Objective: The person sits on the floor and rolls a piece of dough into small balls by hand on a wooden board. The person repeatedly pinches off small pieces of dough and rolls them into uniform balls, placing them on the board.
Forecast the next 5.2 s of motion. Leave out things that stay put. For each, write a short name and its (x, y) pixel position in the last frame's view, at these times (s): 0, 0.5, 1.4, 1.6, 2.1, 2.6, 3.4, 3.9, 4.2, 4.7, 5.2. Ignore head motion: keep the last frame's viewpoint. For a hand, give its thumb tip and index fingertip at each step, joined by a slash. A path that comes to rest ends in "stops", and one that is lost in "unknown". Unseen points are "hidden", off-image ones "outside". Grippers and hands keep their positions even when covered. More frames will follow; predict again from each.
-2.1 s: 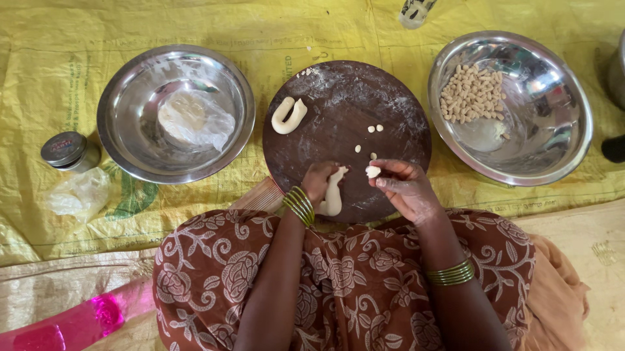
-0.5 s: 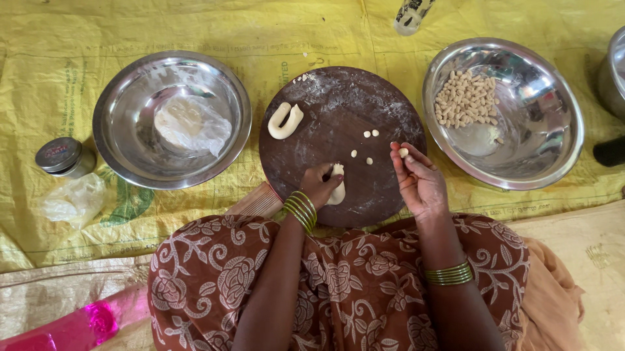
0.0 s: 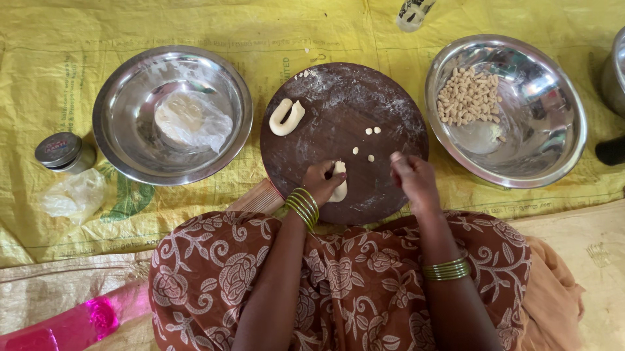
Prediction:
short dough rope: (339, 183) (339, 184) (350, 191) (348, 188) (348, 190) hidden hidden (310, 192) (291, 204) (344, 191) (321, 179)
small dough ball: (392, 150) (379, 150) stops
left hand: (344, 174)/(342, 167) (341, 169)/(344, 162) (354, 182)/(356, 176) (351, 178)/(353, 169) (349, 165)/(352, 181) (315, 164)/(332, 137) (296, 161)/(328, 131) (247, 161)/(282, 129) (252, 153)/(287, 129) (355, 175)/(358, 171) (309, 152)/(319, 142)
right hand: (392, 161)/(393, 172) (399, 161)/(401, 154) (389, 152)/(379, 139) (372, 178)/(367, 168) (353, 182)/(353, 165) (329, 206)/(329, 172) (329, 172)/(331, 136) (290, 208)/(287, 193) (282, 207)/(283, 202) (364, 176)/(363, 166) (406, 159)/(402, 155)

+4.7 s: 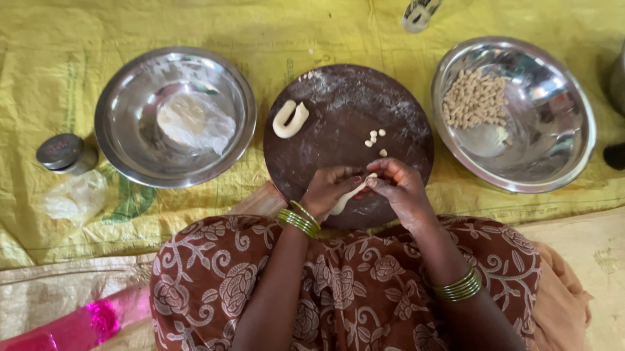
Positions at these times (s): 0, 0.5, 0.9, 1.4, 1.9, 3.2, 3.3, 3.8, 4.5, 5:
short dough rope: (350, 195) (326, 182) (329, 184) (330, 185) (335, 186) (341, 185) stops
small dough ball: hidden (410, 165) (404, 163) (423, 158) (419, 152) (366, 180) (372, 177) (389, 173) (408, 162) (394, 150)
left hand: (361, 179)/(364, 175) (315, 154)/(325, 145) (316, 157)/(327, 146) (317, 155)/(329, 150) (332, 171)/(336, 150) (353, 166)/(351, 164) (340, 157)/(340, 159) (340, 159)/(344, 162) (348, 162)/(350, 163) (356, 169)/(356, 164)
right hand: (370, 180)/(369, 170) (414, 164)/(410, 160) (406, 163)/(401, 159) (425, 154)/(419, 150) (424, 151)/(420, 144) (370, 178)/(365, 182) (376, 175)/(368, 180) (391, 170)/(386, 164) (410, 158)/(410, 155) (398, 162)/(403, 161)

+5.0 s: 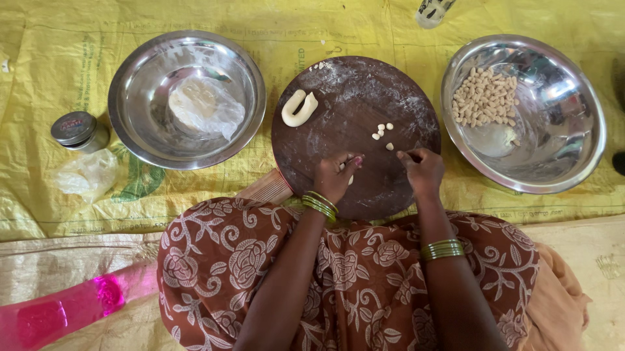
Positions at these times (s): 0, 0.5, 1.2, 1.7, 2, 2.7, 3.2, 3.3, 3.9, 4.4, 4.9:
small dough ball: (400, 142) (388, 131) stops
left hand: (360, 160)/(360, 155) (357, 165)/(361, 157) (346, 155)/(347, 137) (367, 180)/(366, 150) (371, 193)/(375, 168) (357, 172)/(361, 162) (338, 160)/(329, 148) (338, 161)/(332, 146) (352, 175)/(352, 161) (374, 175)/(377, 156) (370, 165)/(366, 160)
right hand: (401, 155)/(407, 155) (411, 139)/(409, 129) (369, 175)/(368, 169) (375, 183)/(371, 174) (370, 181)/(372, 173) (389, 169)/(392, 164) (402, 165)/(400, 153) (400, 164)/(399, 152) (396, 170)/(393, 155) (388, 170)/(385, 165) (381, 173)/(380, 161)

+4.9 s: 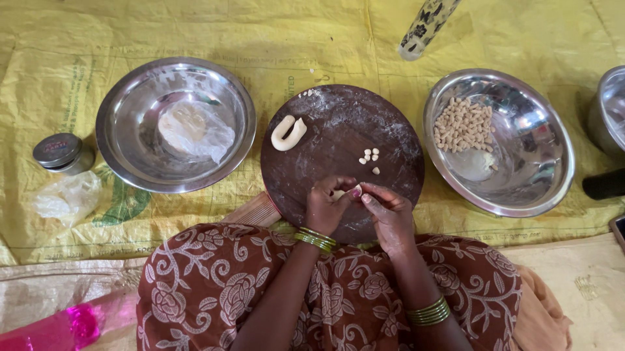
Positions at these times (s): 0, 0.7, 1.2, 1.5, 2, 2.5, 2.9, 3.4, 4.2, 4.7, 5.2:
small dough ball: (357, 190) (379, 187) (374, 190) (364, 191) (365, 191) (357, 189) (367, 188) (379, 187) (386, 185) (401, 187) (373, 170)
left hand: (356, 191)/(352, 185) (349, 186)/(348, 180) (355, 194)/(354, 179) (356, 194)/(355, 183) (357, 194)/(356, 185) (352, 191)/(352, 184) (352, 201)/(364, 184) (334, 192)/(344, 182) (329, 192)/(339, 181) (339, 194)/(328, 182) (342, 186)/(338, 182)
right hand: (367, 199)/(366, 186) (385, 189)/(382, 180) (376, 189)/(369, 184) (367, 189)/(361, 191) (369, 192)/(366, 186) (359, 194)/(358, 189) (362, 194)/(361, 180) (383, 182)/(371, 186) (389, 184)/(387, 176) (409, 181)/(403, 178) (380, 184)/(376, 174)

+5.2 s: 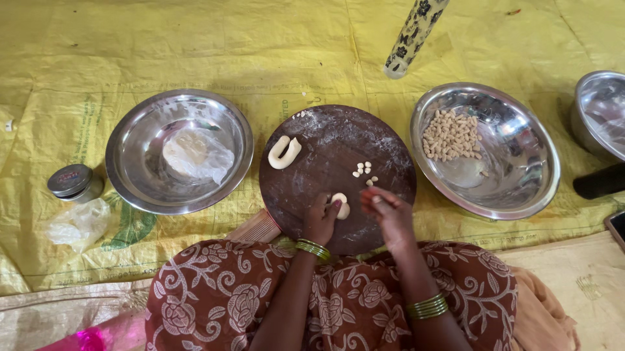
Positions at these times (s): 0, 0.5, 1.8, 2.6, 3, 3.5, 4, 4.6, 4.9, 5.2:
short dough rope: (341, 205) (335, 212) (334, 210) (326, 220) stops
small dough ball: hidden hidden (355, 210) (367, 199) (373, 201) (376, 199) (384, 200) stops
left hand: (339, 201)/(335, 198) (344, 209)/(347, 207) (348, 209)/(342, 208) (322, 206)/(315, 202) stops
right hand: (375, 197)/(371, 189) (347, 216)/(349, 200) (358, 210)/(354, 211) (378, 202)/(369, 198) (378, 201)/(378, 194) (376, 200)/(376, 192) (387, 198)/(383, 194) (386, 195)/(380, 194) (386, 197)/(381, 194) (392, 194)/(384, 192)

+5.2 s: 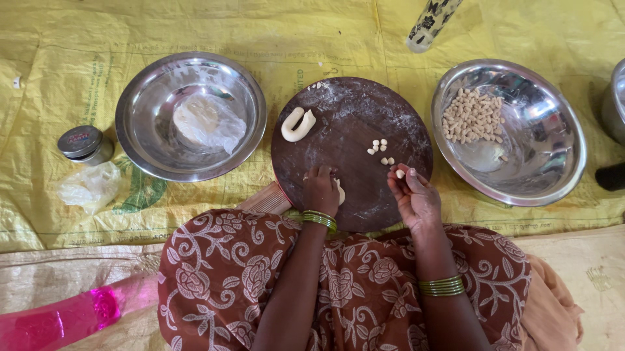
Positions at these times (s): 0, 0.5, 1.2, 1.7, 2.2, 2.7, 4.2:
short dough rope: (340, 192) (340, 192) (340, 193) (339, 193) (338, 187) (343, 194) (350, 183)
left hand: (332, 178)/(332, 170) (332, 176)/(333, 170) (332, 178)/(331, 172) (331, 169)/(327, 169) (343, 184)/(331, 173) (334, 169)/(330, 170) (360, 181)/(355, 182)
right hand: (410, 170)/(402, 167) (412, 171)/(400, 169) (413, 170)/(410, 168) (408, 178)/(404, 176) (416, 177)/(414, 170) (347, 192)/(348, 179) (360, 189)/(362, 177)

